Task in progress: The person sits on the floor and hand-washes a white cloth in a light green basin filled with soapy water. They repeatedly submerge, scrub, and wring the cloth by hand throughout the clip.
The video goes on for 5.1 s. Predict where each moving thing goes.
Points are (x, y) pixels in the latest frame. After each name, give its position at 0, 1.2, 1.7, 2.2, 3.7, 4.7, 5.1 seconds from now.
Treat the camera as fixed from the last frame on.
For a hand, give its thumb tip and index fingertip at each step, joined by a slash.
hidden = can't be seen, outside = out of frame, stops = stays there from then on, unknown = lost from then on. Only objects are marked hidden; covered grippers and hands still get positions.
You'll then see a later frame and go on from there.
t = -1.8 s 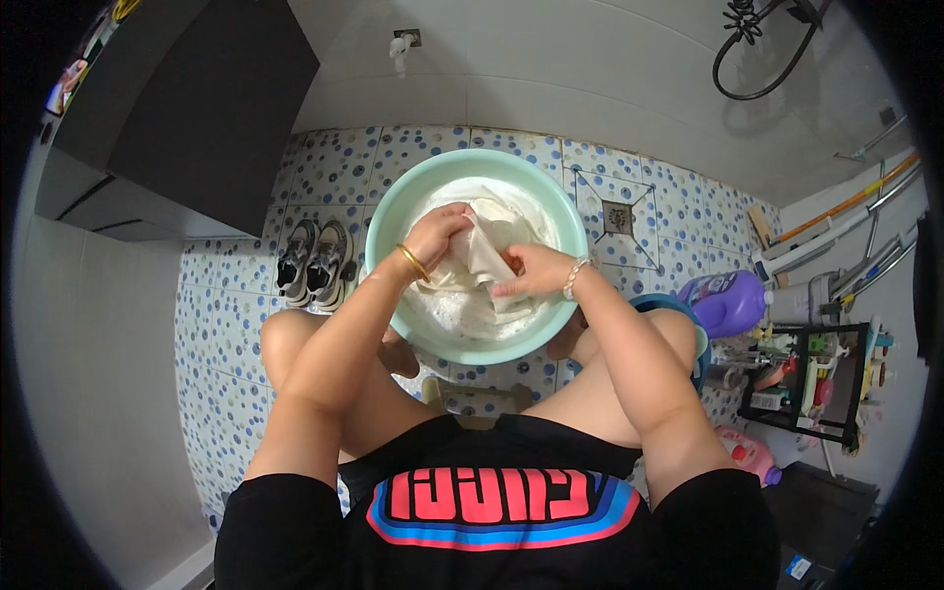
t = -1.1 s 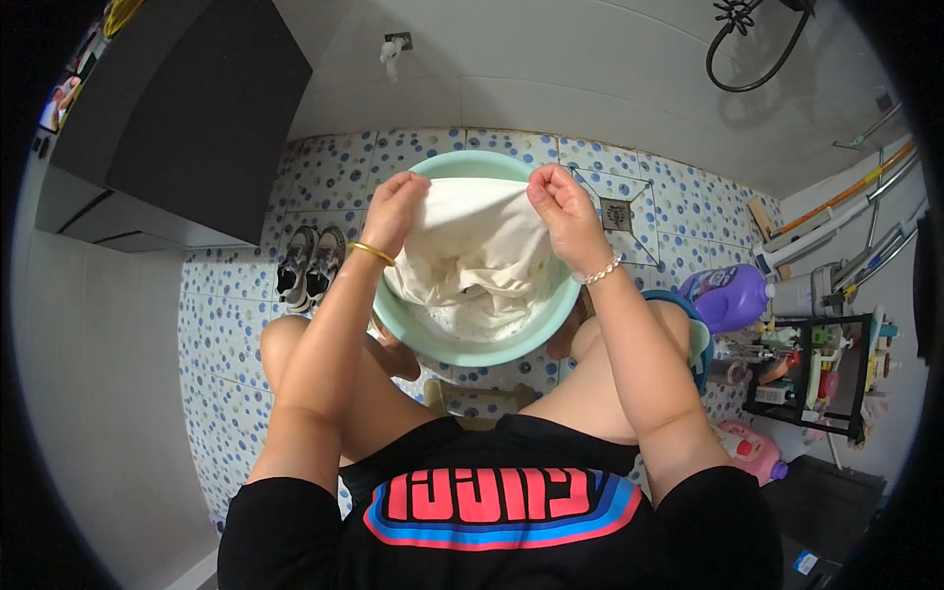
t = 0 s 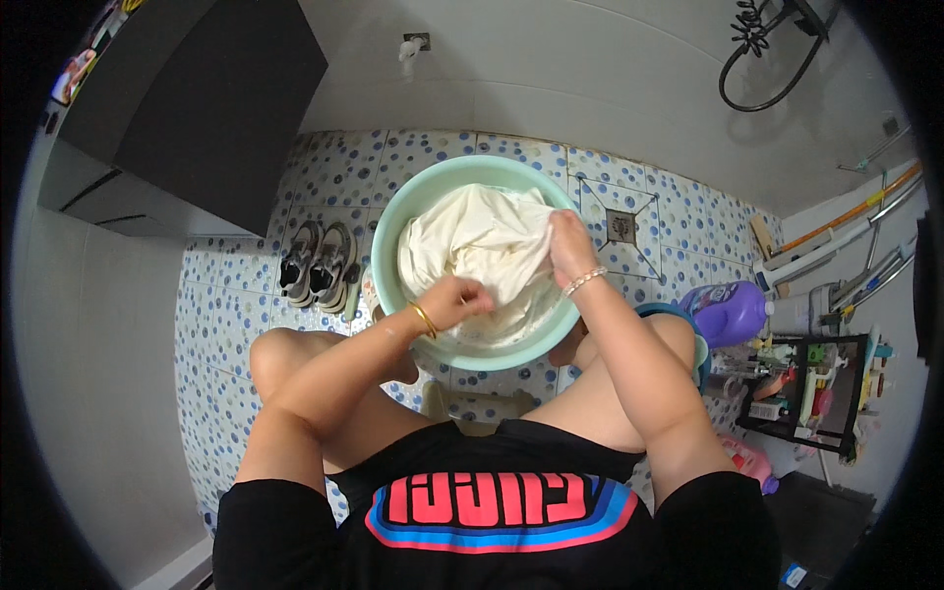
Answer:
white cloth garment: (479, 248) (479, 270) (466, 252) (474, 246) (471, 262) (488, 255) (485, 268)
left hand: (486, 305)/(482, 306) (497, 228)/(507, 231) (434, 183)/(446, 183) (427, 215)/(420, 212) (437, 175)/(457, 164) (449, 210)/(451, 206) (472, 257)/(465, 245)
right hand: (550, 213)/(542, 218) (472, 289)/(466, 271) (481, 254)/(470, 247) (525, 199)/(524, 187) (488, 257)/(473, 242) (520, 212)/(533, 200) (498, 267)/(500, 255)

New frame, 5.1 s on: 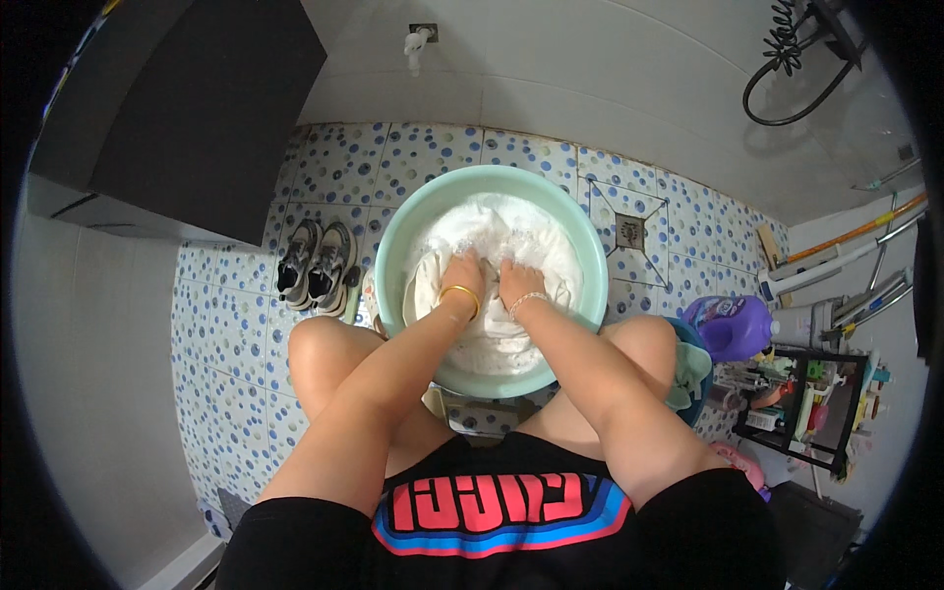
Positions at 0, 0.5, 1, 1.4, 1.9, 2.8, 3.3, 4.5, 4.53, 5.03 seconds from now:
white cloth garment: (491, 280) (515, 255) (491, 283) (501, 284) (494, 296) (506, 274) (492, 274) (495, 294) (499, 290) (491, 264)
left hand: (478, 268)/(471, 255) (464, 220)/(487, 233) (483, 224)/(501, 240) (492, 207)/(516, 218) (469, 211)/(498, 236) (487, 226)/(494, 195) (456, 226)/(461, 221) (495, 225)/(515, 234) (495, 224)/(518, 234) (454, 206)/(467, 209)
right hand: (505, 279)/(507, 266) (467, 242)/(482, 252) (506, 213)/(505, 229) (536, 195)/(527, 218) (491, 210)/(503, 232) (534, 213)/(542, 178) (518, 245)/(520, 220) (491, 212)/(494, 217) (496, 205)/(500, 214) (543, 228)/(541, 212)

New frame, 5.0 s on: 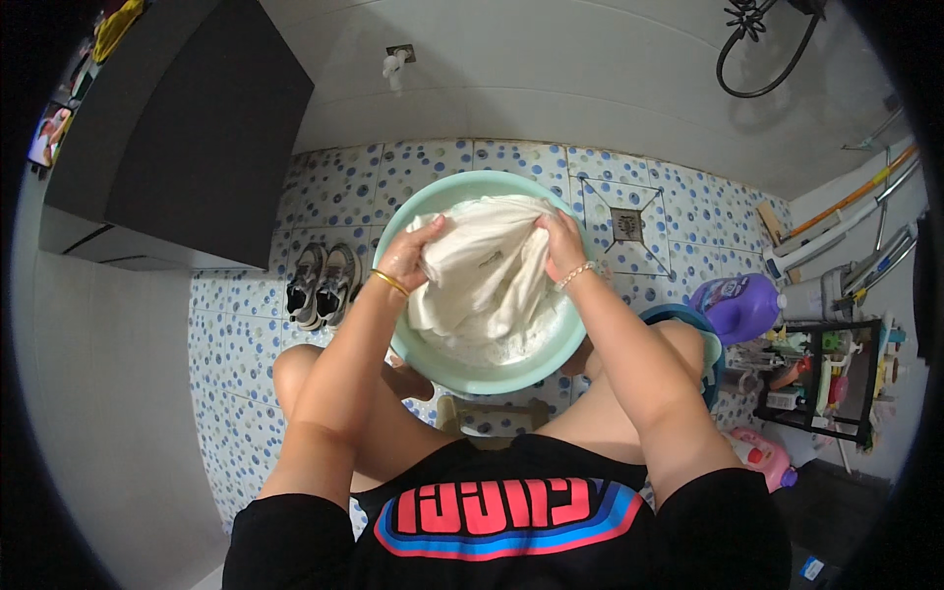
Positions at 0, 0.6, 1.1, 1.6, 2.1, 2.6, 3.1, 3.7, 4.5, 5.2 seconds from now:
white cloth garment: (481, 265) (497, 269) (483, 272) (498, 273) (493, 274) (491, 297) (485, 272) (483, 297) (496, 302) (513, 279)
left hand: (438, 213)/(452, 215) (462, 216)/(490, 232) (459, 220)/(451, 221) (444, 238)/(443, 242) (449, 260)/(439, 228) (474, 216)/(496, 224) (465, 222)/(486, 238) (474, 196)/(481, 212) (508, 237)/(489, 251) (501, 271)/(483, 255)
right hand: (527, 226)/(526, 211) (454, 240)/(466, 243) (517, 216)/(527, 198) (558, 223)/(546, 209) (549, 237)/(543, 218) (472, 223)/(486, 228) (464, 254)/(474, 258) (507, 266)/(495, 235) (536, 264)/(543, 231) (567, 199)/(558, 193)

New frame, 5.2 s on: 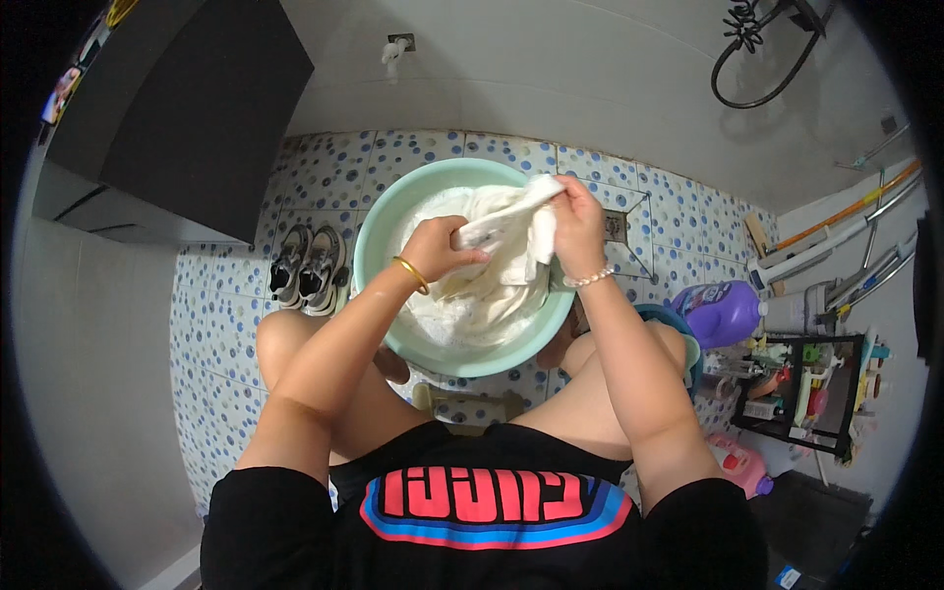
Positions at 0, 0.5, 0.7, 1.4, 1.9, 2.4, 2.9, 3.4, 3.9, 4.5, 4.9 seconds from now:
white cloth garment: (494, 263) (461, 260) (455, 267) (466, 254) (460, 226) (461, 256) (474, 256) (507, 258) (463, 242) (468, 259) (469, 260)
left hand: (483, 254)/(466, 238) (432, 207)/(437, 191) (431, 206)/(442, 188) (441, 175)/(465, 190) (337, 136)/(371, 138) (418, 247)/(414, 257) (457, 227)/(455, 236) (472, 192)/(514, 213) (360, 168)/(467, 177) (419, 237)/(414, 232) (436, 275)/(427, 238)
right hand: (553, 188)/(543, 182) (480, 255)/(491, 221) (468, 267)/(474, 241) (502, 265)/(508, 262) (563, 197)/(550, 192) (525, 238)/(541, 228) (528, 209)/(516, 213) (600, 198)/(584, 209) (517, 237)/(510, 230) (535, 252)/(550, 242) (519, 241)/(515, 225)

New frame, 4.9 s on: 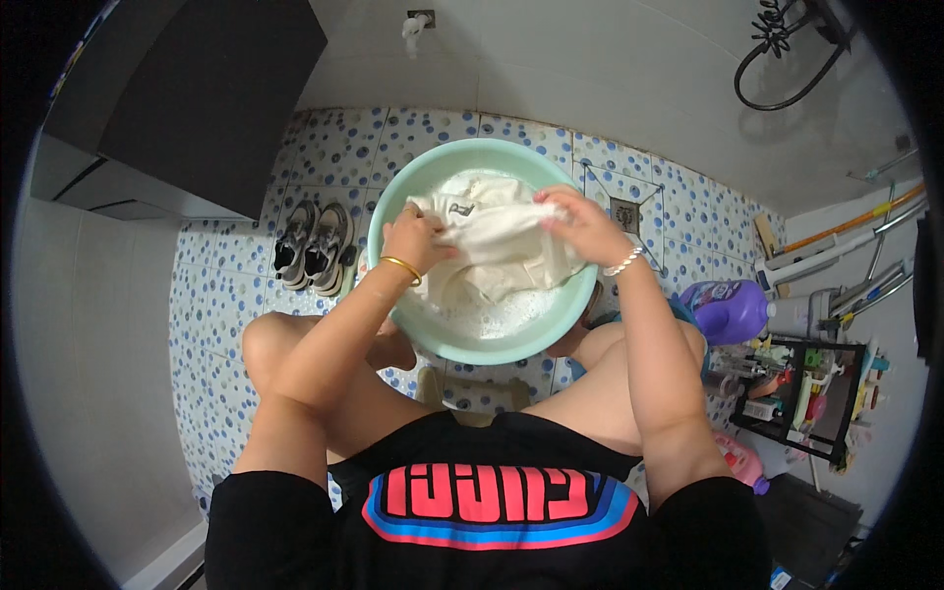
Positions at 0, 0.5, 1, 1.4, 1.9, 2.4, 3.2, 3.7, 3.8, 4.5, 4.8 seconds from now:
left hand: (453, 257)/(445, 218) (463, 182)/(485, 182) (475, 179)/(499, 191) (472, 165)/(484, 177) (467, 180)/(479, 180) (489, 185)/(509, 198) (467, 190)/(477, 189) (446, 170)/(458, 165) (459, 179)/(483, 172) (486, 172)/(497, 189) (486, 246)/(480, 208)
right hand: (544, 226)/(540, 209) (455, 218)/(468, 218) (482, 182)/(487, 198) (504, 171)/(515, 185) (457, 212)/(467, 196) (482, 184)/(490, 198) (510, 224)/(521, 210) (486, 217)/(487, 187) (456, 230)/(460, 215) (510, 173)/(501, 156) (537, 180)/(536, 170)

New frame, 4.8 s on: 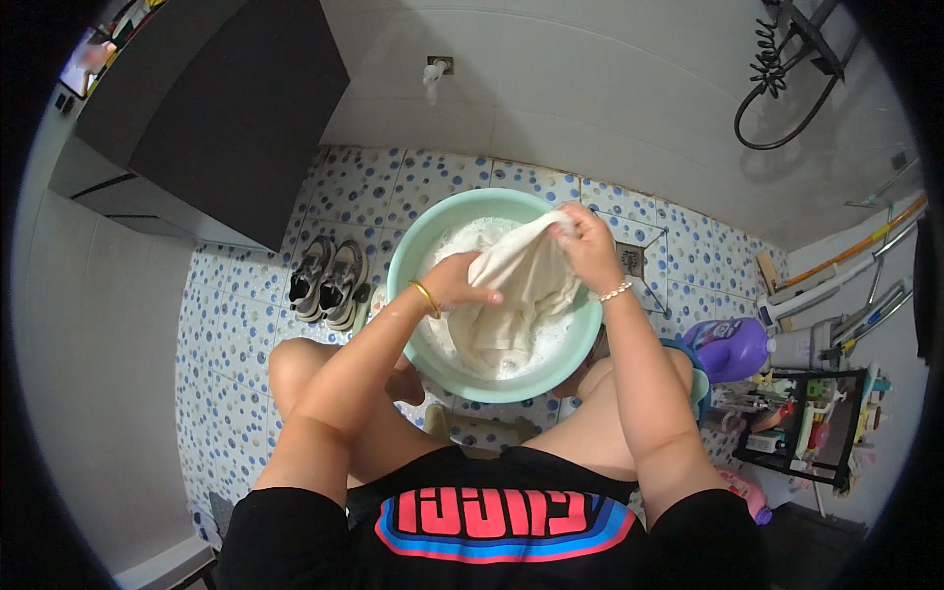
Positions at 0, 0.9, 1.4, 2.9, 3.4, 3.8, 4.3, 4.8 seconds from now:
white cloth garment: (516, 288) (489, 312) (517, 291) (495, 307) (510, 300) (496, 290) (520, 290) (527, 286)
left hand: (498, 292)/(493, 255) (476, 225)/(496, 241) (502, 331)/(503, 322) (477, 297)/(478, 275) (510, 286)/(486, 299) (465, 236)/(462, 224) (481, 289)/(461, 276) (512, 315)/(512, 300)
right hand: (547, 231)/(546, 222) (486, 246)/(498, 256) (573, 229)/(575, 251) (527, 265)/(531, 267) (576, 247)/(576, 256) (539, 281)/(528, 261) (587, 218)/(580, 212) (599, 208)/(591, 208)

